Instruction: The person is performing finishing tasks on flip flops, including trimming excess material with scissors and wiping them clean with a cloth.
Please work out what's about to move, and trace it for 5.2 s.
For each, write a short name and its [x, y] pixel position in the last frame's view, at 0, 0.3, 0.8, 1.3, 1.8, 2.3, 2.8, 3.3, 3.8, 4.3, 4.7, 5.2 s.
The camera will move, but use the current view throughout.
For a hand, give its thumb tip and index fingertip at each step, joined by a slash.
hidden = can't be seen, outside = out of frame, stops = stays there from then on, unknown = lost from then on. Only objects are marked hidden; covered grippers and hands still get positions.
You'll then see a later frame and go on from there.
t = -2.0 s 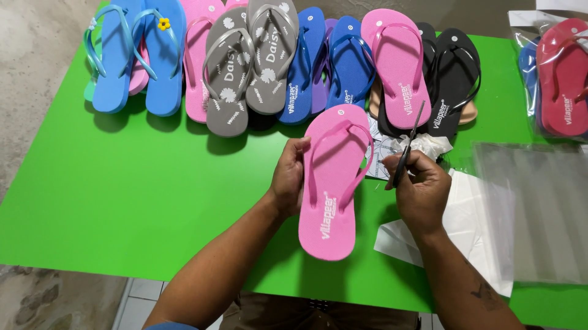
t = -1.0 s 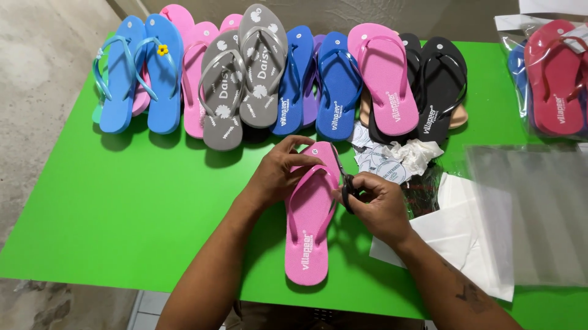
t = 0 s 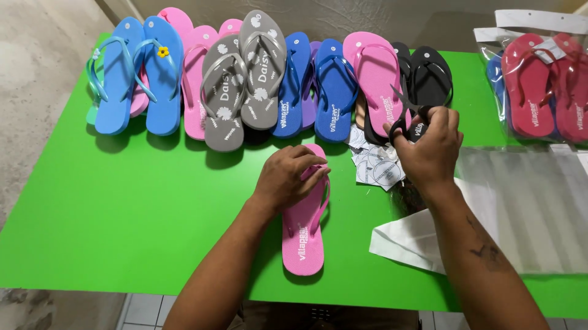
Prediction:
pink flip flop: [378, 83] [377, 82] [395, 70] [329, 103] [365, 137] [376, 139] [371, 139] [371, 131] [383, 129] [372, 120] stops
black-handled scissors: [408, 110] [383, 107] [453, 76] [440, 88] [426, 92] [442, 81] [439, 84] [430, 89] [444, 84] [432, 120] [431, 140] [428, 141]
left hand: [324, 167]/[324, 161] [304, 142]/[304, 139] [277, 115]/[280, 107] [300, 69]/[306, 70] [356, 95]/[364, 96] [363, 99]/[368, 100] [358, 98]/[364, 99] [360, 99]/[365, 96] [376, 114]/[378, 94] [370, 113]/[371, 92] [379, 119]/[381, 91] [379, 119]/[380, 92]
right hand: [397, 134]/[420, 124] [381, 132]/[406, 114] [416, 97]/[436, 92] [409, 102]/[403, 107] [402, 103]/[400, 107] [413, 94]/[421, 115] [414, 96]/[423, 120] [407, 105]/[409, 104] [419, 101]/[426, 96] [417, 149]/[454, 138] [426, 173]/[459, 155] [427, 169]/[460, 154]

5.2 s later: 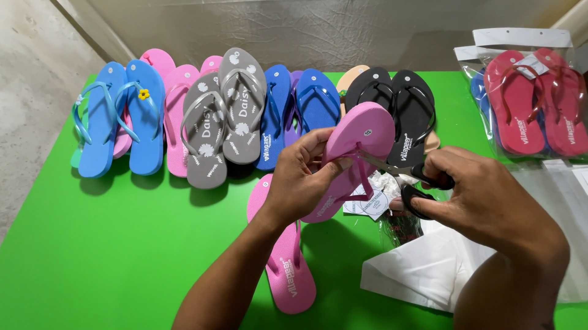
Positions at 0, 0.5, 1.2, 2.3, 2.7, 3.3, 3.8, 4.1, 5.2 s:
pink flip flop: [349, 162] [350, 161] [349, 150] [348, 148] [348, 146] [349, 148] [358, 166] [361, 171] [363, 161]
black-handled scissors: [406, 176] [405, 170] [387, 173] [387, 173] [386, 170] [391, 170] [418, 127] [415, 122] [404, 116]
left hand: [351, 161]/[350, 133] [350, 159]/[348, 133] [344, 151]/[334, 121] [340, 148]/[331, 119] [340, 148]/[331, 118] [343, 150]/[332, 118] [337, 142]/[327, 120] [339, 142]/[329, 125] [359, 158]/[339, 143]
right hand: [407, 205]/[439, 190] [421, 195]/[443, 188] [378, 203]/[423, 203] [383, 195]/[428, 198] [378, 202]/[425, 192] [401, 195]/[431, 189] [398, 142]/[395, 139] [392, 138]/[390, 133] [393, 130]/[396, 126]

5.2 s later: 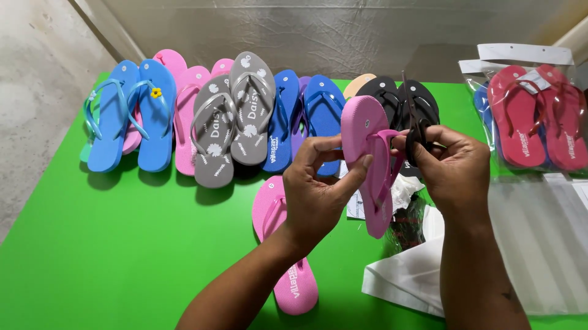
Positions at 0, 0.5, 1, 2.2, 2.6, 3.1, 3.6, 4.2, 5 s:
pink flip flop: [371, 165] [379, 183] [381, 191] [335, 136] [347, 139] [348, 128] [349, 123] [343, 124] [334, 145]
black-handled scissors: [412, 124] [410, 126] [443, 121] [462, 122] [450, 130] [461, 121] [463, 122] [444, 127] [433, 131]
left hand: [368, 161]/[349, 146] [358, 149]/[341, 144] [330, 140]/[331, 140] [279, 119]/[262, 109] [289, 125]/[269, 99] [304, 127]/[266, 93] [313, 129]/[263, 91] [333, 143]/[267, 97] [314, 128]/[314, 107]
right hand: [401, 136]/[403, 133] [393, 143]/[401, 147] [422, 138]/[415, 142] [425, 141]/[437, 130] [417, 148]/[441, 129] [427, 132]/[438, 127] [436, 124]/[444, 128] [416, 130]/[433, 128] [401, 134]/[405, 141]

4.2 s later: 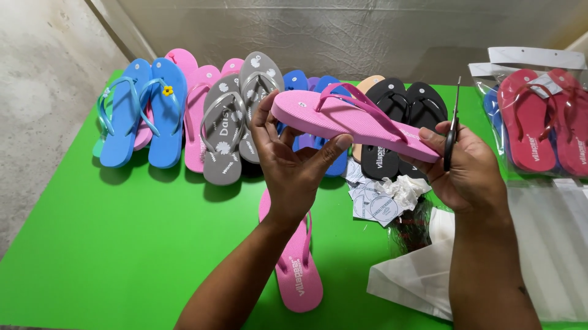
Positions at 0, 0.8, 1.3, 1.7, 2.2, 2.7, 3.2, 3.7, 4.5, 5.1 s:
pink flip flop: [354, 124] [344, 144] [362, 157] [362, 155] [361, 154] [367, 156] [353, 143] [347, 147] [365, 140] [380, 168]
black-handled scissors: [454, 128] [443, 132] [425, 152] [414, 154] [406, 169] [400, 173] [433, 162] [429, 143] [451, 128] [441, 127]
left hand: [344, 142]/[281, 95] [326, 127]/[325, 106] [347, 149]/[338, 146] [345, 157]/[343, 160] [361, 161]/[361, 149] [364, 166]/[366, 154] [346, 141]/[345, 130] [313, 115]/[318, 114] [345, 148]/[344, 122] [358, 166]/[371, 160]
right hand: [425, 131]/[443, 129] [411, 135]/[414, 142] [391, 159]/[396, 152] [385, 165]/[393, 158] [401, 195]/[430, 196] [402, 198]/[424, 186] [399, 167]/[416, 175] [386, 167]/[381, 166] [405, 138]/[404, 129] [409, 139]/[421, 131]

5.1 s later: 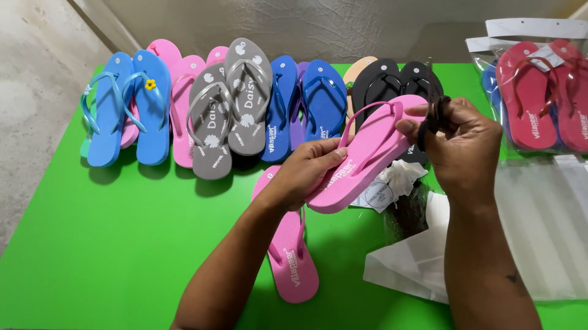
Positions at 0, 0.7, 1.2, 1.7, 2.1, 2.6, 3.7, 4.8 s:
pink flip flop: [369, 154] [367, 151] [372, 139] [384, 148] [384, 152] [376, 152] [363, 179] [328, 137]
black-handled scissors: [431, 108] [422, 104] [432, 97] [413, 105] [408, 106] [408, 109] [421, 110] [405, 125]
left hand: [347, 153]/[361, 146] [334, 125]/[363, 135] [353, 149]/[353, 119] [389, 178]/[364, 122] [389, 175]/[360, 119] [378, 165]/[330, 105] [351, 149]/[357, 139] [297, 104]/[295, 108]
right hand: [398, 122]/[410, 113] [396, 115]/[413, 135] [404, 113]/[408, 118] [393, 122]/[389, 122] [397, 130]/[388, 128] [380, 123]/[388, 128] [383, 122]/[383, 116] [360, 145]/[365, 145]

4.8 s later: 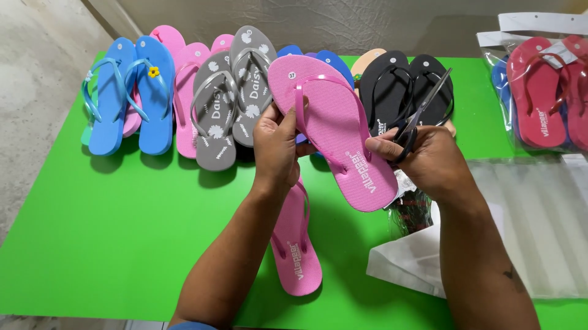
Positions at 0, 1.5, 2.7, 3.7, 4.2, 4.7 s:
pink flip flop: [335, 130] [325, 127] [333, 149] [333, 230] [337, 239] [337, 242]
black-handled scissors: [415, 119] [446, 112] [402, 117] [449, 141] [438, 198] [439, 198]
small crumpled white cloth: [410, 172] [410, 172] [410, 172] [410, 172] [410, 172] [433, 140]
left hand: [305, 95]/[302, 99] [254, 94]/[270, 98] [275, 93]/[293, 118] [318, 180]/[309, 156] [323, 191]/[317, 167] [319, 190]/[320, 168]
right hand: [368, 139]/[373, 139] [389, 128]/[382, 130] [380, 133]/[380, 165] [427, 149]/[468, 195] [436, 206]/[452, 202] [444, 151]/[453, 152]

